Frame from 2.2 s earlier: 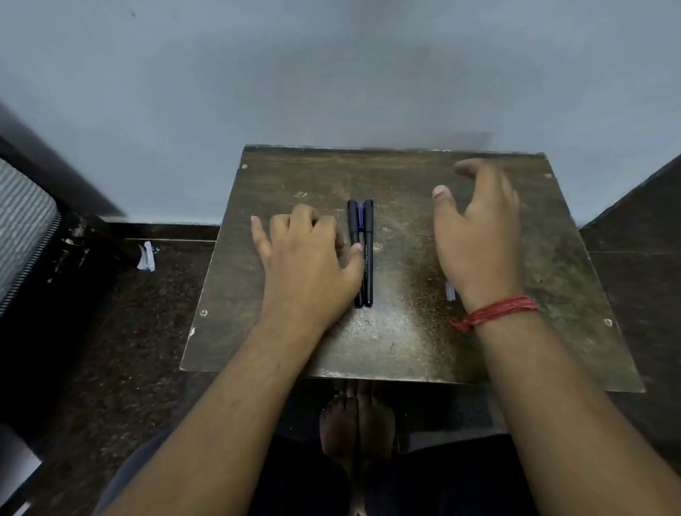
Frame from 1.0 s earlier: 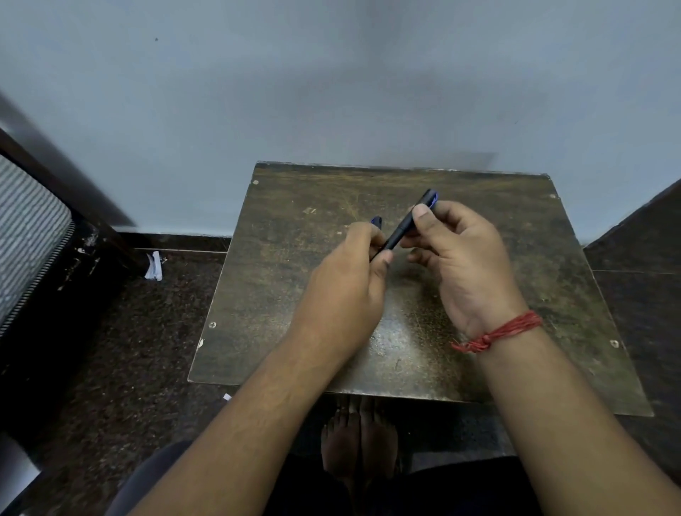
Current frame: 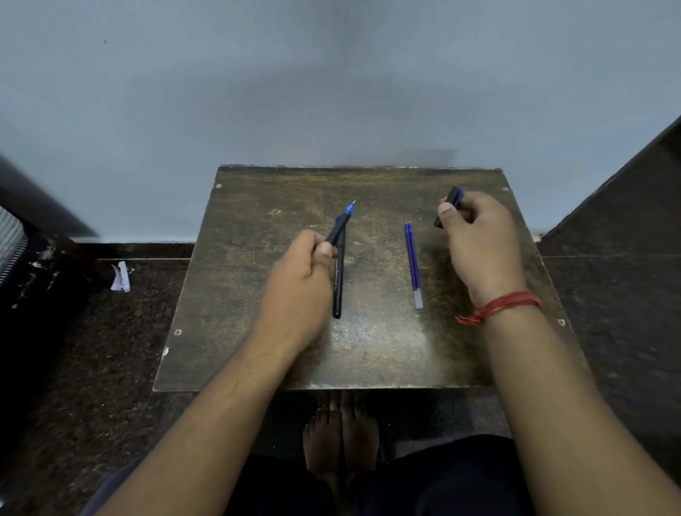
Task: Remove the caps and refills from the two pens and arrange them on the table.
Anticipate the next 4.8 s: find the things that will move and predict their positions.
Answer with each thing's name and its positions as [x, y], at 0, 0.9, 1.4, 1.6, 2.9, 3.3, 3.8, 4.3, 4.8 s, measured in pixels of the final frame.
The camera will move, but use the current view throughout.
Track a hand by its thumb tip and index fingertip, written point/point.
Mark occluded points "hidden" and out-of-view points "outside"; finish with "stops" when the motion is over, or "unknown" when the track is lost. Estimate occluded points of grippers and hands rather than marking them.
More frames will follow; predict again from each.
black pen barrel: [326, 249] [329, 247] [346, 253] stops
black pen cap with blue clip: [450, 204] [451, 227] [451, 241] stops
black pen grip with blue tip: [342, 221] [346, 223] [365, 233] [366, 232] [358, 231] [359, 233] [359, 229] stops
left hand: [325, 240]/[335, 257] [326, 241]/[337, 258] [344, 248]/[349, 273] [343, 244]/[355, 268] [336, 242]/[353, 267] stops
right hand: [442, 203]/[437, 206] [388, 204]/[388, 223] [357, 223]/[363, 229] [357, 221]/[370, 224] [362, 216]/[367, 220] [363, 220]/[367, 212] [365, 225]/[362, 212] [368, 231]/[359, 217] [367, 233]/[358, 220]

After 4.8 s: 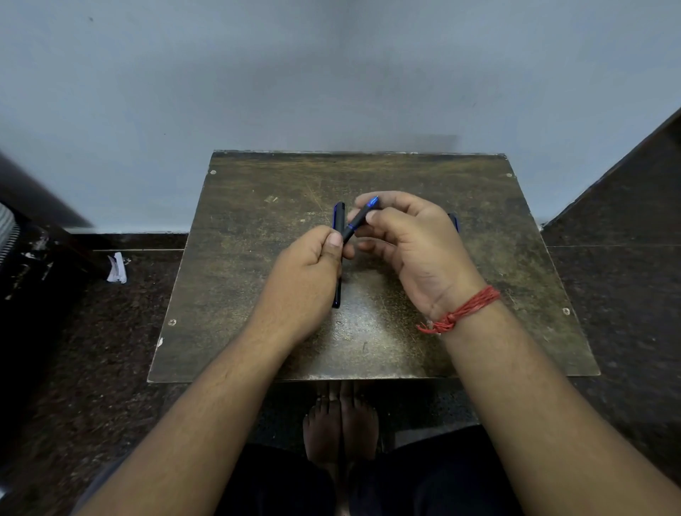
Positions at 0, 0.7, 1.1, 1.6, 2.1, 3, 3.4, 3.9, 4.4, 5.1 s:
black pen grip with blue tip: [363, 214] [365, 215] [375, 208] [399, 191] [460, 197] [469, 231] [472, 244] stops
blue ink refill: hidden hidden hidden [367, 220] [358, 211] [366, 212] [366, 205] [375, 210] [454, 197] [491, 247]
right hand: [367, 219]/[357, 206] [366, 213]/[363, 203] [382, 212]/[369, 197] [405, 191]/[401, 179] [459, 183]/[457, 185] [473, 194]/[472, 200] [356, 211]/[360, 227] [358, 218]/[360, 227] [462, 174]/[463, 177] [486, 220]/[491, 223]

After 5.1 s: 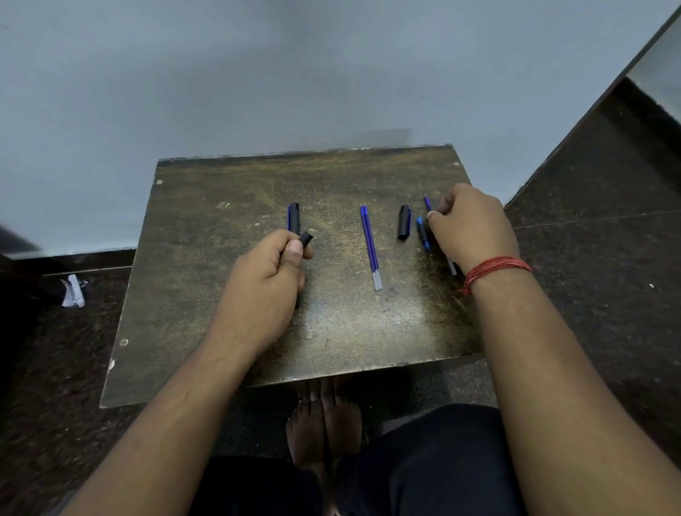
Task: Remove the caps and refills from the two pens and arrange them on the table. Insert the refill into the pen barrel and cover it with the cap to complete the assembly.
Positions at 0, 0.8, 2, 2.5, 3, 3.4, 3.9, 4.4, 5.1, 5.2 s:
black pen barrel: [304, 240] [298, 235] [291, 228] [288, 222] [298, 232] [300, 233] [299, 232] [294, 230] stops
black pen grip with blue tip: [422, 233] [422, 233] [422, 233] [422, 233] [422, 233] [422, 233] [422, 233] [422, 233] [409, 208] [393, 197]
blue ink refill: [372, 248] [370, 247] [342, 215] [294, 232] [355, 182] [323, 200] [305, 217] [303, 211] stops
left hand: [293, 239]/[312, 255] [287, 233]/[307, 253] [282, 225]/[304, 240] [280, 225]/[305, 219] [292, 233]/[316, 230] [295, 231]/[316, 227] [293, 232]/[315, 231] [284, 230]/[306, 232] stops
right hand: [436, 209]/[441, 211] [374, 219]/[379, 221] [348, 217]/[368, 229] [301, 214]/[308, 225] [372, 176]/[375, 184] [339, 188]/[345, 199] [321, 190]/[322, 200] [420, 195]/[422, 197] [419, 210]/[417, 209] [397, 200]/[386, 197]

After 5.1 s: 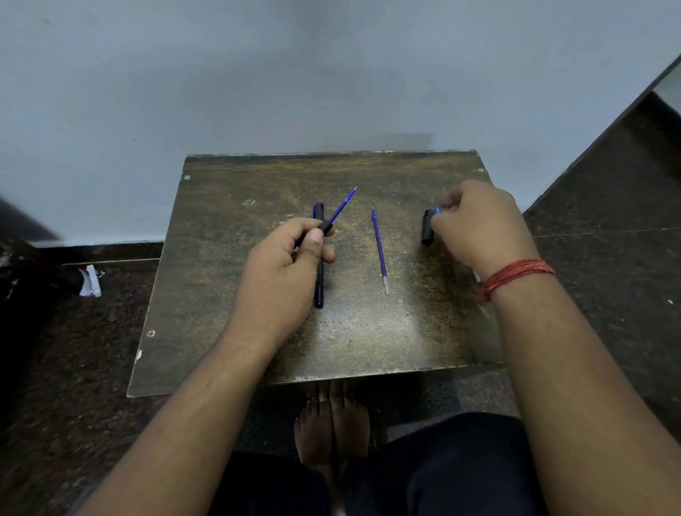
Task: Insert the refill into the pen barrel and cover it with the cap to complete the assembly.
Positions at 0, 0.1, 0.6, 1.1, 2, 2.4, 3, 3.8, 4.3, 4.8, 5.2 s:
black pen grip with blue tip: [437, 213] [423, 201] [396, 186] [374, 197] [352, 211] [348, 212] [343, 214] [343, 209] [342, 208] [344, 212] [352, 218]
blue ink refill: [337, 212] [338, 212] [350, 217] [348, 222] hidden hidden hidden hidden hidden hidden hidden
left hand: [314, 229]/[335, 230] [314, 230]/[335, 231] [324, 236]/[344, 236] [325, 236]/[345, 238] [321, 236]/[341, 238] [321, 234]/[341, 237] [321, 232]/[341, 236] [320, 231]/[340, 236] [318, 229]/[338, 233] [321, 230]/[341, 233] [329, 235]/[347, 236]
right hand: [445, 215]/[442, 214] [425, 204]/[413, 201] [401, 185]/[406, 181] [379, 198]/[381, 188] [360, 211]/[358, 201] [354, 213]/[351, 203] [352, 194]/[352, 204] [344, 209]/[338, 203] [354, 213]/[346, 196] [350, 206]/[350, 201] [349, 206]/[361, 207]

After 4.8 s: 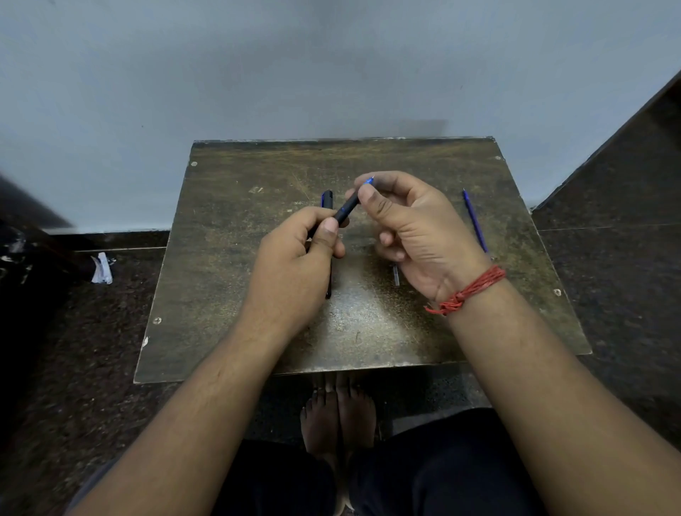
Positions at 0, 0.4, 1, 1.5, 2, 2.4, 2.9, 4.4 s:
black pen barrel: [336, 219] [342, 224] [340, 222] [334, 224] [315, 219] [315, 218] [325, 224] [362, 222]
black pen cap with blue clip: [445, 206] [445, 206] [445, 206] [445, 206] [432, 210] [423, 213] [409, 172] [379, 171]
black pen grip with blue tip: [354, 199] [362, 205] [360, 203] [362, 203] [340, 193] [338, 194] [352, 200] hidden
left hand: [330, 218]/[350, 221] [338, 224]/[356, 225] [339, 225]/[353, 234] [336, 228]/[345, 222] [318, 218]/[332, 217] [318, 218]/[333, 217] [328, 224]/[342, 223] [360, 231]/[359, 210]
right hand: [360, 193]/[360, 188] [359, 193]/[372, 194] [359, 194]/[361, 197] [358, 193]/[376, 199] [420, 178]/[425, 179] [425, 211]/[433, 198] [413, 170]/[409, 157] [369, 183]/[371, 160]

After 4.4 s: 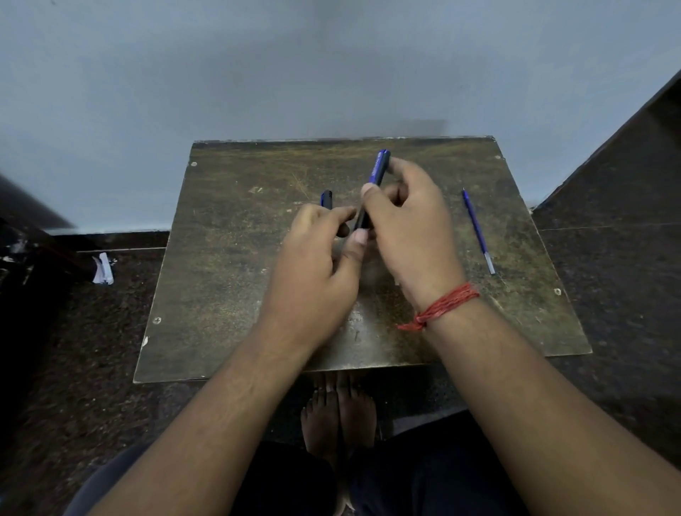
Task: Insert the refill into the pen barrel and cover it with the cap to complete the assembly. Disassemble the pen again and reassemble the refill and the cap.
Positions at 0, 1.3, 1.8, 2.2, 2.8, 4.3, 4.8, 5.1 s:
black pen cap with blue clip: [378, 170] hidden [433, 187] stops
black pen barrel: hidden [328, 247] [333, 234] [347, 224] [350, 220] [334, 218] [338, 217] [332, 220]
black pen cap with blue clip: [326, 200] [327, 207] [343, 187] [372, 183] [406, 168] [351, 231] stops
left hand: [359, 231]/[358, 210] [337, 238]/[314, 246] [339, 231]/[321, 248] [343, 232]/[337, 227] [344, 221]/[352, 243] [331, 220]/[341, 232] [332, 211]/[348, 238] [327, 212]/[349, 240]
right hand: [368, 183]/[370, 160] [396, 183]/[404, 170] [362, 187]/[371, 183] [351, 190]/[356, 195] [395, 169]/[395, 174] [351, 181]/[356, 202] [348, 183]/[355, 191] [346, 186]/[349, 185]

